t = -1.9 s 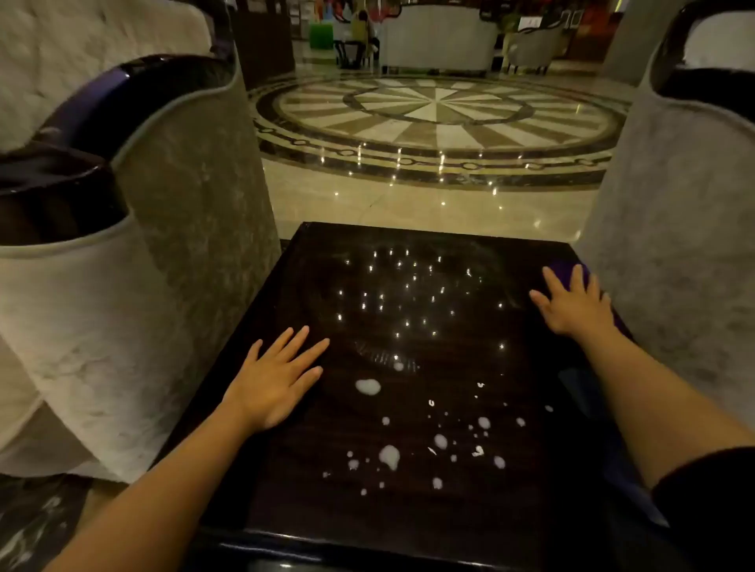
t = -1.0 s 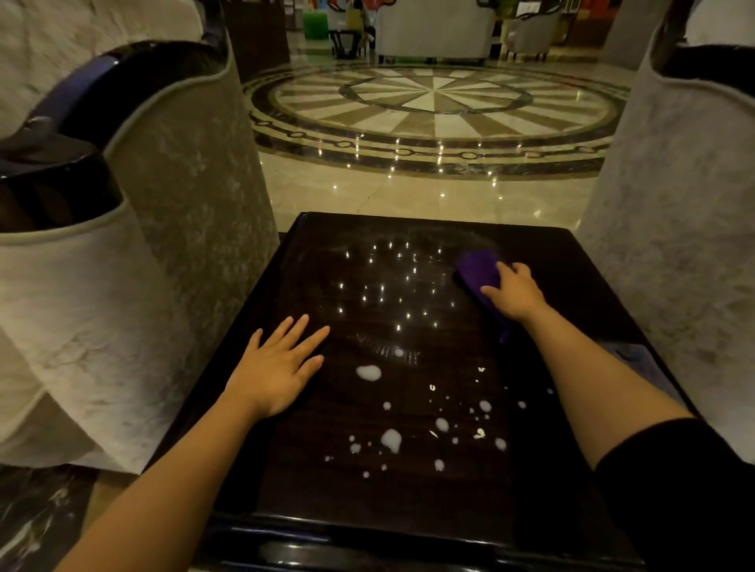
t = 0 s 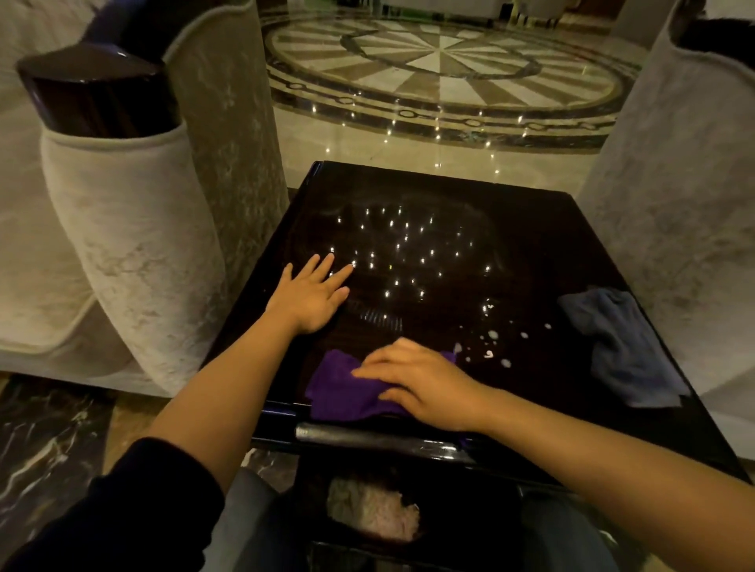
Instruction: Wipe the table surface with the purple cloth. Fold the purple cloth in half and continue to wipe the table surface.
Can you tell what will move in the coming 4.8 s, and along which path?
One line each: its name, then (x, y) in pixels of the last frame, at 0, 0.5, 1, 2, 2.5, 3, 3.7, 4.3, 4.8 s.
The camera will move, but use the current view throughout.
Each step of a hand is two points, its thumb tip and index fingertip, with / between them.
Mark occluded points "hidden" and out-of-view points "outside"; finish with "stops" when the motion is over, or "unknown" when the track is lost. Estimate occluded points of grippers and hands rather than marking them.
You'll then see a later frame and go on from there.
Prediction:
purple cloth: (357, 387) (407, 405) (512, 280) (418, 392) (385, 470) (421, 448) (442, 424) (439, 458) (440, 445)
left hand: (344, 286)/(347, 259) (345, 284)/(346, 259) (344, 283)/(347, 258) (344, 285)/(346, 260) (346, 283)/(348, 257) (419, 428)/(440, 387) (424, 406)/(411, 392) (423, 426)/(409, 405) (421, 416)/(403, 403)
right hand: (373, 386)/(349, 362) (438, 405)/(408, 378) (519, 273)/(516, 248) (431, 392)/(410, 354) (411, 484)/(382, 440) (419, 453)/(400, 396) (461, 422)/(451, 380) (469, 439)/(463, 412) (473, 439)/(470, 415)

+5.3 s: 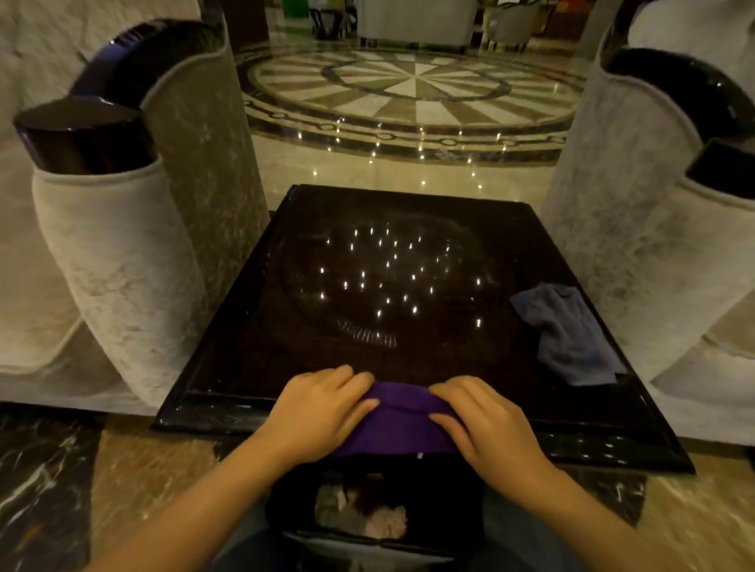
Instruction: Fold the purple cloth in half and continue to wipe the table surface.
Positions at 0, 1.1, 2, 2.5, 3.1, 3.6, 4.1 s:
purple cloth: (400, 420) (410, 383) (408, 421) (408, 367) (399, 327) (397, 327) (420, 343)
left hand: (384, 395)/(368, 388) (389, 374)/(390, 339) (378, 407)/(393, 391) (393, 320)/(401, 312) (390, 280)/(390, 269) (347, 311)/(351, 289) (407, 360)/(411, 329)
right hand: (430, 418)/(430, 401) (441, 384)/(439, 352) (443, 426)/(436, 398) (435, 377)/(421, 346) (376, 361)/(387, 301) (403, 346)/(388, 311) (410, 373)/(404, 320)

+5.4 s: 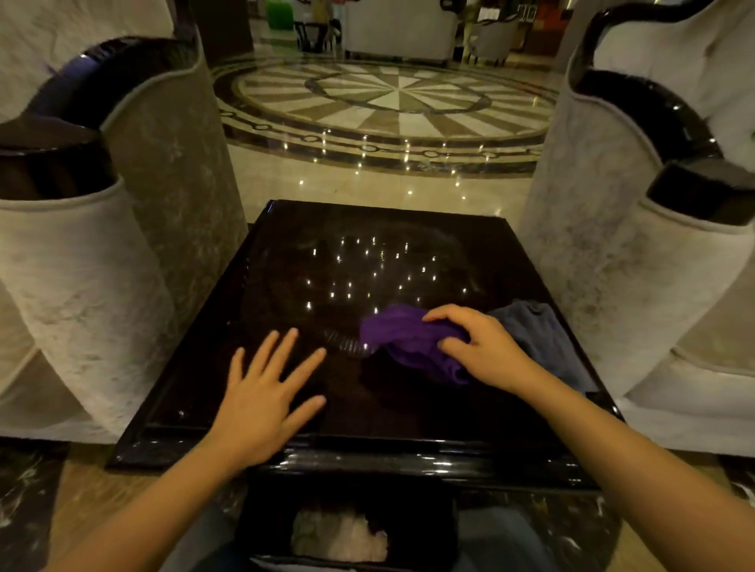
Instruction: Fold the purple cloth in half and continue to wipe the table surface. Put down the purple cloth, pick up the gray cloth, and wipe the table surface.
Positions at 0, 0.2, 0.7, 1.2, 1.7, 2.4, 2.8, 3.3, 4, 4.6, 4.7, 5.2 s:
purple cloth: (415, 342) (476, 272) (468, 275) (429, 295) (355, 427) (459, 419) (515, 291) (506, 262) stops
gray cloth: (545, 340) (545, 340) (545, 340) (545, 340) (545, 340) (545, 340) (545, 340) (545, 340) (502, 344) (357, 284) (342, 286) (297, 398)
left hand: (325, 385)/(316, 351) (301, 337)/(285, 298) (289, 330)/(279, 302) (291, 333)/(282, 308) (289, 336)/(281, 308) (289, 335)/(281, 309) (287, 335)/(279, 308) (287, 332)/(281, 305) (287, 334)/(279, 308) (281, 332)/(281, 307) stops
right hand: (440, 338)/(421, 313) (490, 272)/(480, 250) (478, 290)/(476, 256) (420, 310)/(419, 291) (362, 486)/(349, 468) (466, 389)/(441, 380) (520, 268)/(506, 265) (504, 286)/(495, 269) (487, 341)/(505, 307) (356, 283)/(368, 258) (341, 289)/(344, 263) (313, 410)/(286, 376)

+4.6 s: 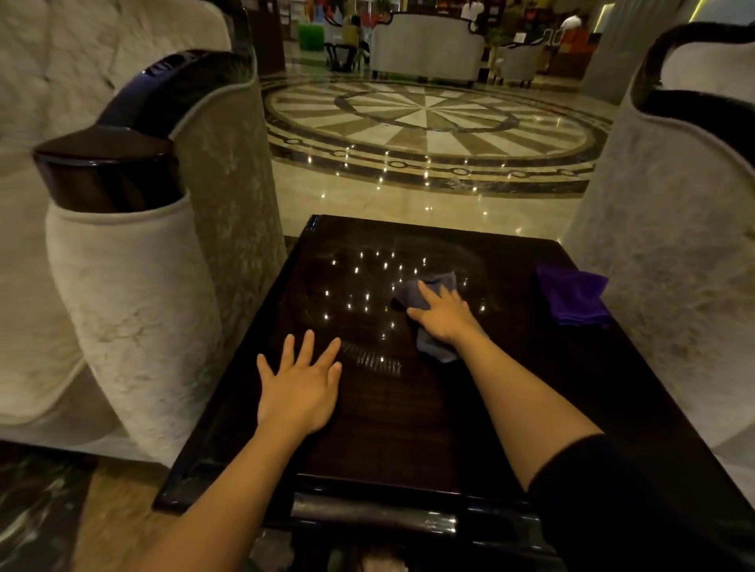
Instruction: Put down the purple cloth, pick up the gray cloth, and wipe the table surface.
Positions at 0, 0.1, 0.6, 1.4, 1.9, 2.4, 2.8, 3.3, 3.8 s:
gray cloth: (431, 314) (415, 316) (400, 466) (644, 404) (531, 477) (369, 546) (420, 556) outside (729, 431)
right hand: (410, 307)/(421, 280) (395, 313)/(397, 285) (376, 454)/(346, 413) (576, 364)/(575, 340) (453, 429)/(444, 378) (369, 533)/(322, 517) (407, 540)/(366, 521) (597, 567)/(557, 533) (607, 361)/(610, 338)

